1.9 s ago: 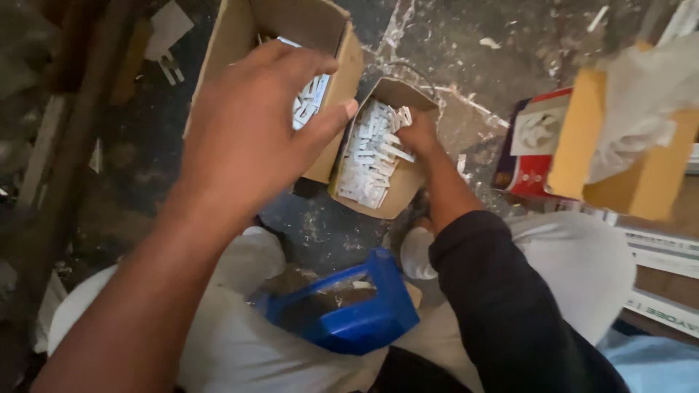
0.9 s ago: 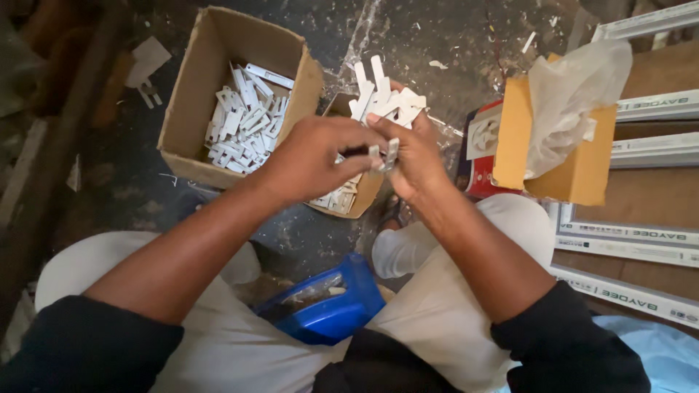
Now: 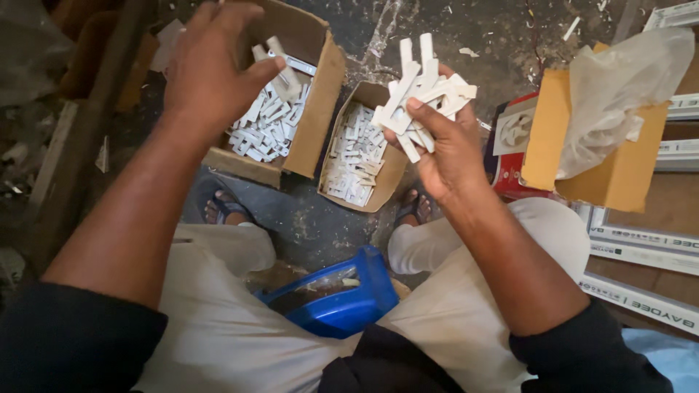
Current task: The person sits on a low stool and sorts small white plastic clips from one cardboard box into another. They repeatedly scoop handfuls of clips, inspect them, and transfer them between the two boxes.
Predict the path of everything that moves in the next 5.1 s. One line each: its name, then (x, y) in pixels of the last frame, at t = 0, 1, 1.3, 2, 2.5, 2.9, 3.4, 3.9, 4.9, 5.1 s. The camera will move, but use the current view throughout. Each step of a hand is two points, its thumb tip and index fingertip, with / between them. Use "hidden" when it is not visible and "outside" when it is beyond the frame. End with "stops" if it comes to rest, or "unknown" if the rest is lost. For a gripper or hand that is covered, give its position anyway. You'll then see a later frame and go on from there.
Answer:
handful of white plastic clips: (424, 96) (399, 110) (415, 104) (410, 107) (422, 102) (389, 119) (394, 126) (382, 132) (395, 128) (393, 128)
white U-shaped plastic clip: hidden (373, 110) (330, 64) hidden hidden hidden hidden hidden hidden hidden
white U-shaped plastic clip: hidden hidden (395, 66) (390, 68) (404, 61) (362, 88) (281, 67) hidden hidden hidden
left hand: (287, 63)/(272, 24) (361, 118)/(351, 113) (320, 71)/(314, 64) (361, 137)/(366, 119) (282, 72)/(263, 22) (344, 87)/(348, 83) (282, 49)/(265, 8) (346, 105)/(345, 105) (295, 61)/(286, 47) (351, 116)/(346, 122)
right hand: (411, 105)/(428, 64) (387, 118)/(397, 81) (405, 110)/(415, 75) (402, 113)/(412, 74) (412, 107)/(420, 71) (384, 129)/(385, 90) (387, 127)/(389, 88) (374, 138)/(371, 102) (385, 128)/(388, 92) (384, 128)/(388, 94)

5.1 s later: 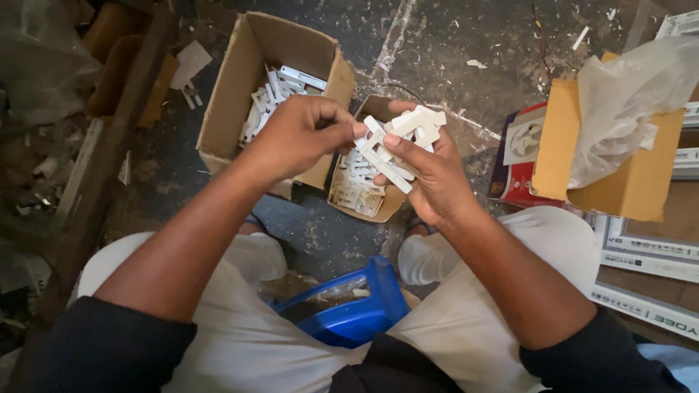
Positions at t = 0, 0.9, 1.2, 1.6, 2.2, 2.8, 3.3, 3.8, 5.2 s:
handful of white plastic clips: (400, 140) (406, 139) (408, 134) (412, 132) (384, 159) (401, 150) (398, 151) (390, 166) (367, 173)
white U-shaped plastic clip: hidden (391, 164) (375, 148) (298, 86) hidden hidden hidden hidden hidden
short white plastic clip: hidden hidden hidden hidden (384, 141) (364, 112) hidden hidden hidden
left hand: (359, 128)/(354, 134) (364, 144)/(361, 146) (347, 130)/(345, 135) (267, 75)/(262, 70) (371, 141)/(372, 125) (358, 106)/(363, 92) (344, 108)/(340, 73) (385, 150)/(392, 127) (365, 152)/(366, 136)
right hand: (391, 139)/(394, 106) (391, 137)/(395, 106) (396, 131)/(396, 106) (402, 126)/(402, 106) (369, 161)/(362, 144) (390, 140)/(380, 133) (386, 141)/(375, 135) (376, 158)/(372, 157) (348, 170)/(344, 162)

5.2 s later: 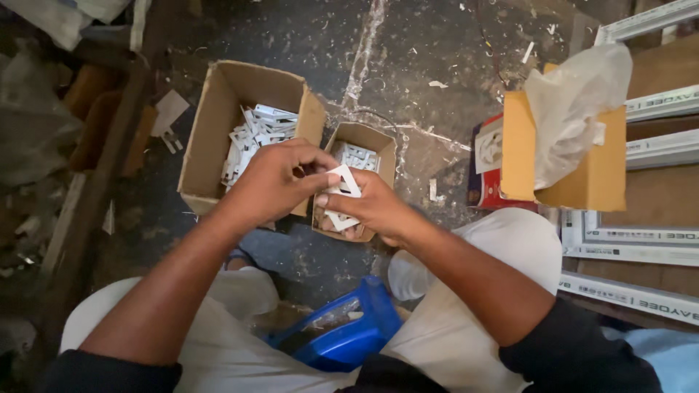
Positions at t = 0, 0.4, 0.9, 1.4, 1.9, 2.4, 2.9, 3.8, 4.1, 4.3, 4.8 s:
handful of white plastic clips: (342, 196) (347, 187) (360, 177) (364, 174) (358, 178) (356, 182) (348, 188) (354, 178) (352, 186) (365, 154) (344, 168)
short white plastic clip: (343, 181) (330, 155) (247, 107) hidden hidden hidden hidden hidden hidden hidden hidden
left hand: (336, 177)/(336, 163) (316, 150)/(316, 148) (245, 112)/(236, 108) (236, 112)/(216, 85) (350, 201)/(346, 154) (344, 207)/(343, 185) (332, 198)/(321, 184) (342, 198)/(347, 172) (337, 197)/(343, 172) (312, 179)/(310, 158) (330, 177)/(321, 159)
right hand: (324, 196)/(320, 188) (360, 147)/(330, 165) (367, 144)/(346, 152) (378, 136)/(344, 150) (377, 139)/(342, 148) (362, 148)/(335, 153) (349, 160)/(335, 162) (364, 149)/(340, 146) (360, 155)/(343, 150) (377, 141)/(363, 138) (357, 159)/(350, 156)

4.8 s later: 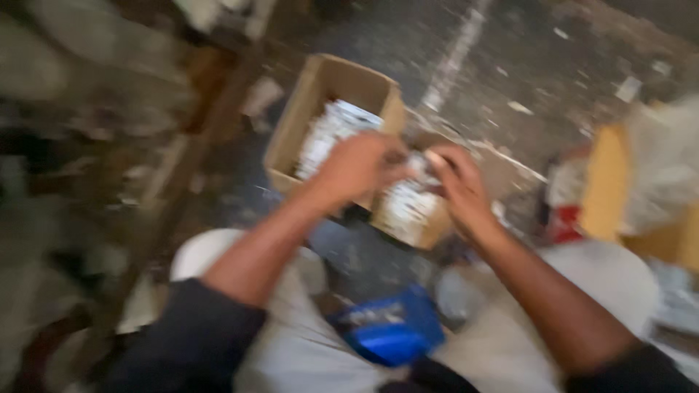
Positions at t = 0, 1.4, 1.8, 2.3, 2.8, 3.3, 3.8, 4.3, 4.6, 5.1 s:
handful of white plastic clips: hidden hidden hidden hidden hidden hidden (432, 209) (428, 194) (437, 161) (460, 151)
left hand: (412, 174)/(405, 157) (328, 135)/(312, 101) (325, 151)/(307, 115) (338, 157)/(324, 115) (345, 159)/(323, 120) (351, 155)/(334, 117) (379, 154)/(362, 122) (393, 150)/(374, 123) (410, 168)/(399, 135) (446, 171)/(451, 137)
right hand: (438, 162)/(431, 159) (418, 172)/(424, 156) (395, 235)/(400, 188) (397, 229)/(388, 205) (402, 242)/(396, 212) (409, 236)/(394, 223) (426, 218)/(420, 194) (415, 192)/(419, 177) (427, 164)/(430, 145) (462, 160)/(456, 140)

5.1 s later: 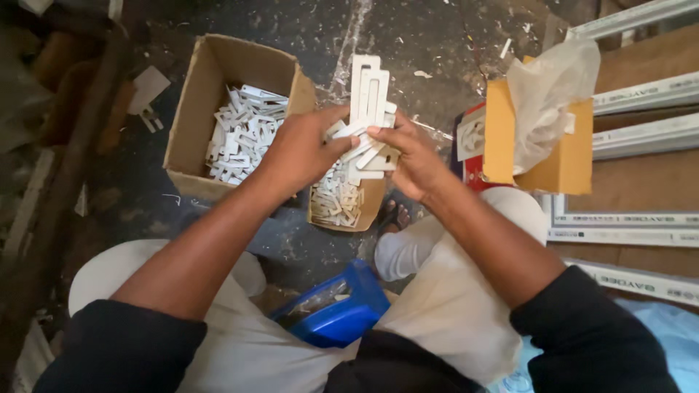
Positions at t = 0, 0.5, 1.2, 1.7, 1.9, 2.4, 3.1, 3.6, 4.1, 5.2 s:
short white plastic clip: hidden (347, 133) (295, 98) hidden hidden hidden hidden hidden hidden hidden
short white plastic clip: hidden hidden (344, 135) (344, 135) (344, 136) (320, 114) hidden hidden hidden hidden
short white plastic clip: hidden hidden hidden hidden hidden (345, 138) (337, 140) (291, 103) hidden hidden
left hand: (358, 142)/(357, 107) (346, 132)/(344, 109) (288, 92)/(295, 88) (310, 119)/(291, 89) (343, 144)/(325, 119) (301, 103)/(303, 102) (332, 136)/(319, 126) (279, 99)/(269, 81) (334, 132)/(329, 134) (344, 151)/(340, 149)
right hand: (372, 128)/(364, 110) (381, 111)/(365, 105) (383, 115)/(371, 105) (384, 115)/(372, 105) (381, 117)/(369, 110) (383, 113)/(372, 106) (377, 119)/(367, 113) (388, 112)/(379, 103) (380, 117)/(370, 110) (376, 120)/(367, 117)

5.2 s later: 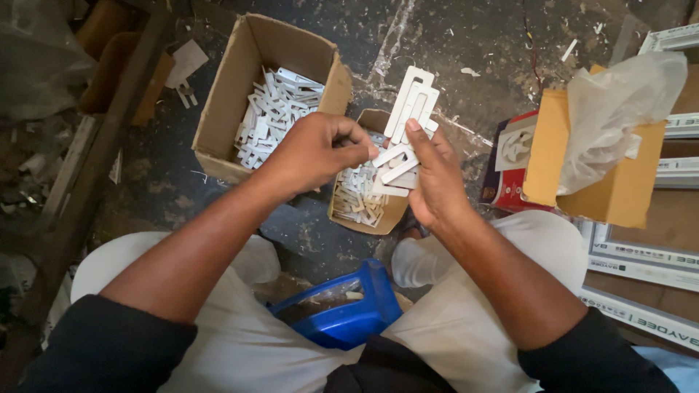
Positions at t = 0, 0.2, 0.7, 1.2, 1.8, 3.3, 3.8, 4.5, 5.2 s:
handful of white plastic clips: (406, 131) (405, 131) (430, 118) (423, 119) (405, 127) (426, 115) (382, 138) (374, 159) (378, 168)
long white plastic clip: hidden hidden hidden hidden hidden hidden (384, 128) (286, 66) hidden
long white plastic clip: hidden hidden hidden hidden hidden hidden (376, 112) (366, 138) (342, 113)
left hand: (374, 158)/(370, 154) (378, 176)/(361, 152) (375, 185)/(364, 160) (338, 128)/(326, 119) (375, 171)/(372, 152) (360, 154)/(360, 148) (344, 113)/(337, 94) (265, 45)/(262, 34) (326, 103)/(325, 103)
right hand: (414, 127)/(404, 121) (414, 126)/(403, 120) (439, 111)/(428, 109) (430, 118)/(419, 110) (413, 127)/(402, 121) (432, 115)/(419, 113) (386, 137)/(373, 136) (374, 149)/(362, 151) (393, 135)/(368, 145)

